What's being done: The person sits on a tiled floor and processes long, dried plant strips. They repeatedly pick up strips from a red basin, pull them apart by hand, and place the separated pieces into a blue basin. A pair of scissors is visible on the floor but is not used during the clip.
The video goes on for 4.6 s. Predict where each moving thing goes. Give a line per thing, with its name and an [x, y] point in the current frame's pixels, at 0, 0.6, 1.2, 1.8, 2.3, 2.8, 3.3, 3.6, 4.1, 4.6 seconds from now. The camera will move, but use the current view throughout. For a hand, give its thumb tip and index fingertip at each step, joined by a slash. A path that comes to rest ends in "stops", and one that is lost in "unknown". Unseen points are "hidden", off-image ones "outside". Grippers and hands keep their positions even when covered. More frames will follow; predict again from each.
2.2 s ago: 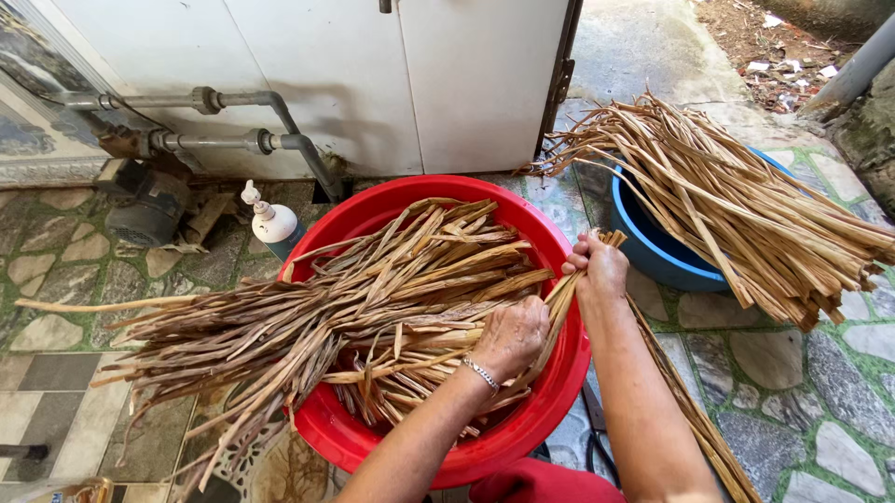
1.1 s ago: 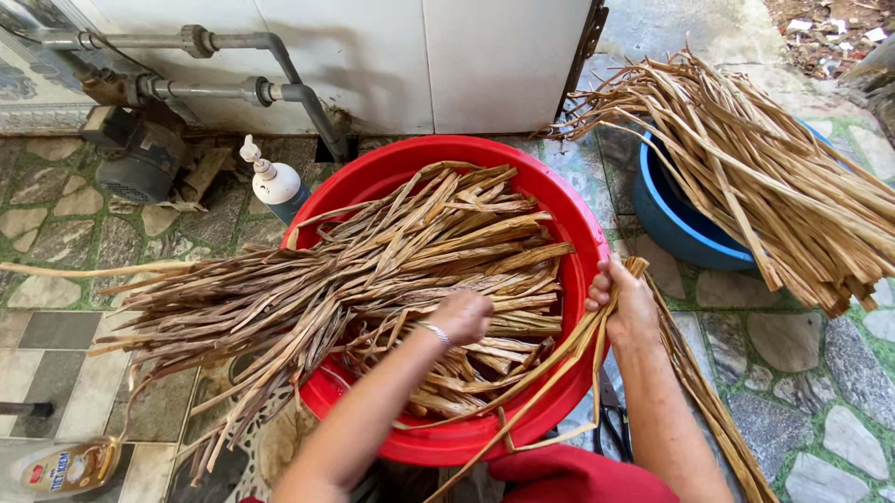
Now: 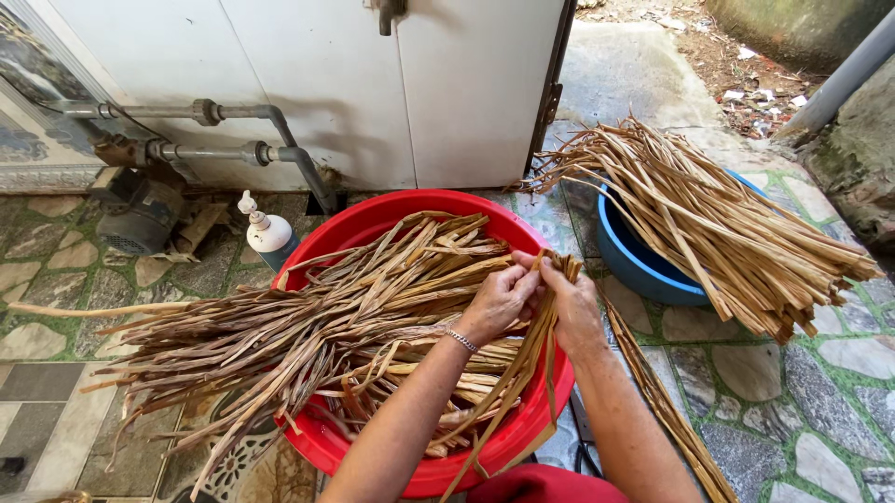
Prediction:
bunch of dried plant strips: [531, 349] [531, 365] [583, 322] [593, 323] [561, 329] [488, 323] [461, 363] [465, 354] [566, 245] [743, 230]
left hand: [537, 270]/[540, 290] [557, 280]/[544, 286] [577, 340]/[564, 351] [524, 402]/[508, 411] [397, 402]/[405, 378] [463, 426]/[461, 354] [447, 403]/[449, 364] [436, 389]/[445, 361] [421, 337]/[429, 328] [427, 345]/[425, 338]
right hand: [546, 260]/[522, 258] [567, 242]/[566, 244] [633, 255]/[633, 254] [722, 254]/[711, 251] [688, 242]/[672, 249] [502, 312]/[501, 300] [491, 380]/[469, 379] [480, 360]/[471, 359] [584, 162]/[569, 178] [802, 287]/[795, 296]

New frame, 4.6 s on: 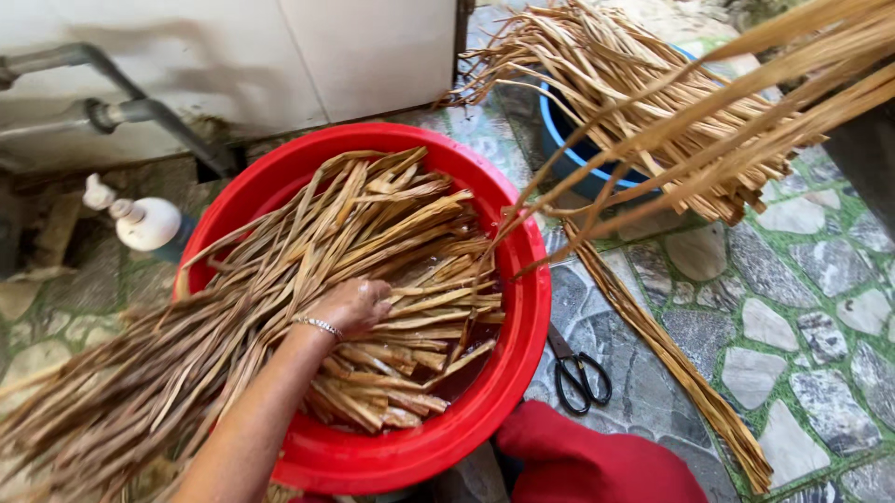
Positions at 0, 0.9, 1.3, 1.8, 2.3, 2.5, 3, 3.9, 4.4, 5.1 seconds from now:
bunch of dried plant strips: [727, 119] outside [738, 395] stops
bunch of dried plant strips: hidden hidden hidden hidden hidden [499, 269] [533, 216] [584, 263] [575, 308] [514, 346]
left hand: [390, 306]/[387, 297] [391, 332]/[389, 316] [390, 349]/[387, 331] [445, 340]/[443, 333] [451, 298]/[447, 297] [481, 289]/[480, 283] [532, 225]/[526, 232] [569, 301]/[553, 306] [488, 375]/[475, 376] [452, 297]/[455, 294]
right hand: [774, 172]/[766, 183] [823, 478]/[793, 470] [805, 492]/[813, 495] [631, 296]/[629, 287] [521, 275]/[523, 268] [530, 243]/[507, 240] [544, 202]/[516, 205] [645, 196]/[639, 196] [689, 228]/[686, 226] [541, 251]/[539, 256]

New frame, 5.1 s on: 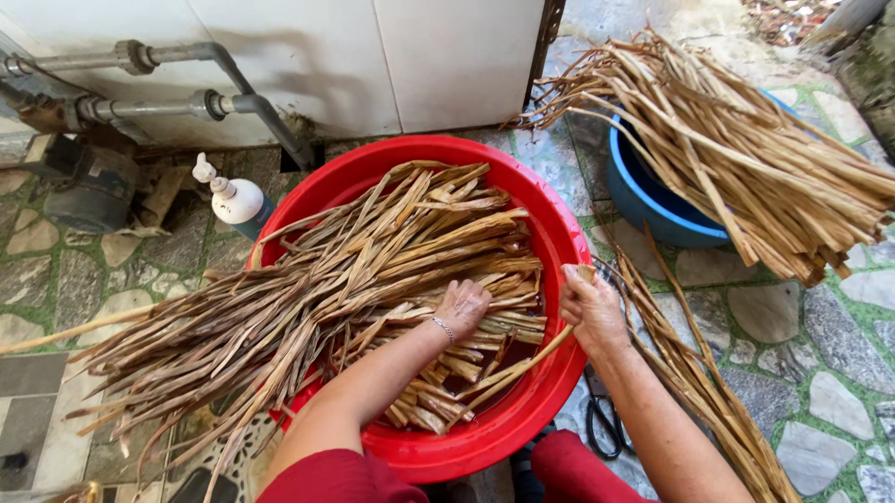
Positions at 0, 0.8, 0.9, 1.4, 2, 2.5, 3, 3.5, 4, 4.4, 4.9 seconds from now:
bunch of dried plant strips: [531, 361] [531, 326] [527, 321] [522, 341] [576, 313] [550, 321] [532, 348] [540, 340] [548, 318] [574, 277] [575, 306]
left hand: [477, 304]/[481, 302] [491, 349]/[498, 322] [514, 327]/[517, 305] [546, 274]/[545, 282] [528, 360]/[517, 363] [436, 373]/[426, 379] [468, 312]/[462, 312] [500, 294]/[505, 301] [552, 273]/[554, 274] [572, 280]/[560, 288] [541, 338]/[530, 339]
right hand: [570, 270]/[568, 274] [550, 260]/[543, 255] [544, 268]/[544, 260] [559, 253]/[543, 253] [671, 246]/[664, 244] [694, 261]/[689, 258] [574, 275]/[564, 281] [562, 280]/[559, 272] [569, 260]/[552, 252] [606, 239]/[594, 238] [654, 233]/[645, 236]

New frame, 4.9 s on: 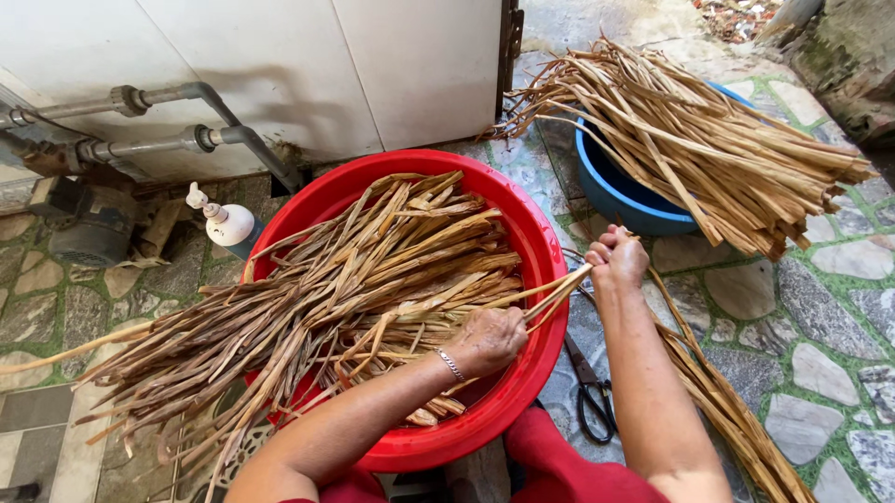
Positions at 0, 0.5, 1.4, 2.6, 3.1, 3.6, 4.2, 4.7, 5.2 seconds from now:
bunch of dried plant strips: [552, 298] [545, 295] [518, 333] [515, 338] [514, 330] [555, 286] [560, 295] [544, 301] [529, 354]
left hand: [519, 326]/[510, 328] [477, 360]/[469, 362] [402, 298]/[402, 305] [504, 282]/[515, 288] [530, 272]/[525, 276] [547, 298]/[537, 298] [483, 359]/[471, 359] [368, 376]/[382, 372] [463, 288]/[458, 292]
right hand: [623, 225]/[614, 229] [658, 216]/[651, 217] [545, 252]/[539, 261] [518, 268]/[508, 262] [535, 240]/[524, 247] [592, 226]/[582, 229] [665, 224]/[660, 222] [671, 212]/[656, 218] [553, 262]/[547, 277]

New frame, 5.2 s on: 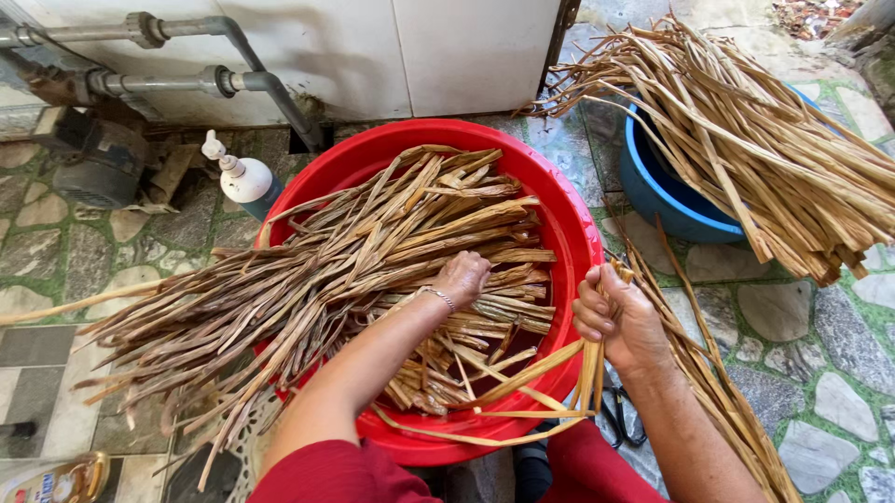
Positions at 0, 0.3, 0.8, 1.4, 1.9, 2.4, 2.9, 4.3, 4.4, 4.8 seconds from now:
bunch of dried plant strips: [566, 366] [565, 359] [561, 337] [552, 325] [603, 294] [604, 299] [603, 313] [559, 355] [558, 352] [556, 330]
left hand: [489, 275]/[482, 277] [507, 275]/[506, 266] [554, 303]/[554, 288] [579, 258]/[576, 261] [575, 304]/[565, 311] [560, 324]/[553, 325] [511, 375]/[502, 374] [488, 276]/[483, 274] [495, 267]/[497, 276] [529, 292]/[533, 290]
right hand: [607, 269]/[597, 285] [588, 279]/[580, 275] [588, 254]/[578, 250] [601, 232]/[586, 233] [683, 221]/[672, 222] [698, 222]/[689, 224] [730, 235]/[723, 238] [564, 281]/[575, 278] [570, 278]/[568, 272] [580, 254]/[573, 248]

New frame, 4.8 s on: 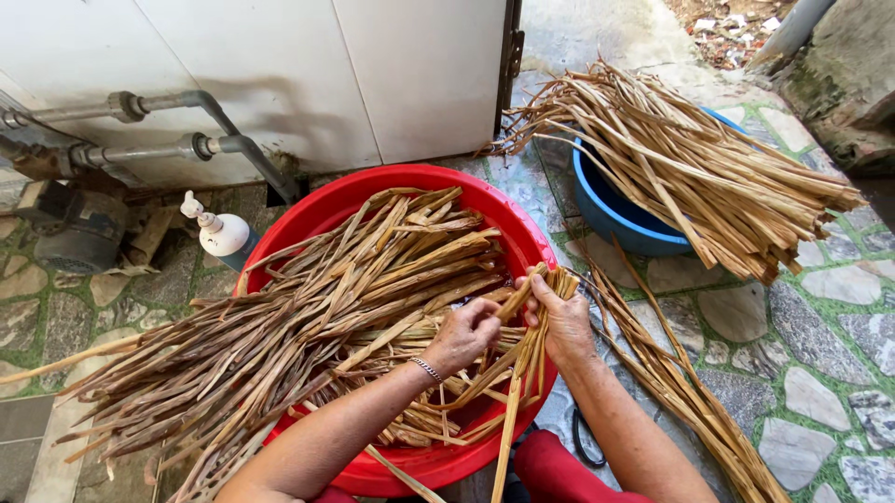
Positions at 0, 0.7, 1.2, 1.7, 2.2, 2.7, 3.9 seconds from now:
bunch of dried plant strips: [524, 349] [507, 350] [547, 305] [544, 312] [533, 282] [508, 232] [490, 283]
left hand: [496, 316]/[501, 314] [519, 289]/[511, 290] [502, 332]/[495, 340] [429, 366]/[421, 372] [499, 375]/[475, 251] [418, 289]/[410, 283] [444, 353]/[443, 316]
right hand: [537, 276]/[531, 271] [521, 253]/[518, 253] [611, 227]/[604, 228] [667, 235]/[666, 235] [598, 182]/[587, 192] [575, 135]/[566, 142] [512, 243]/[510, 234]

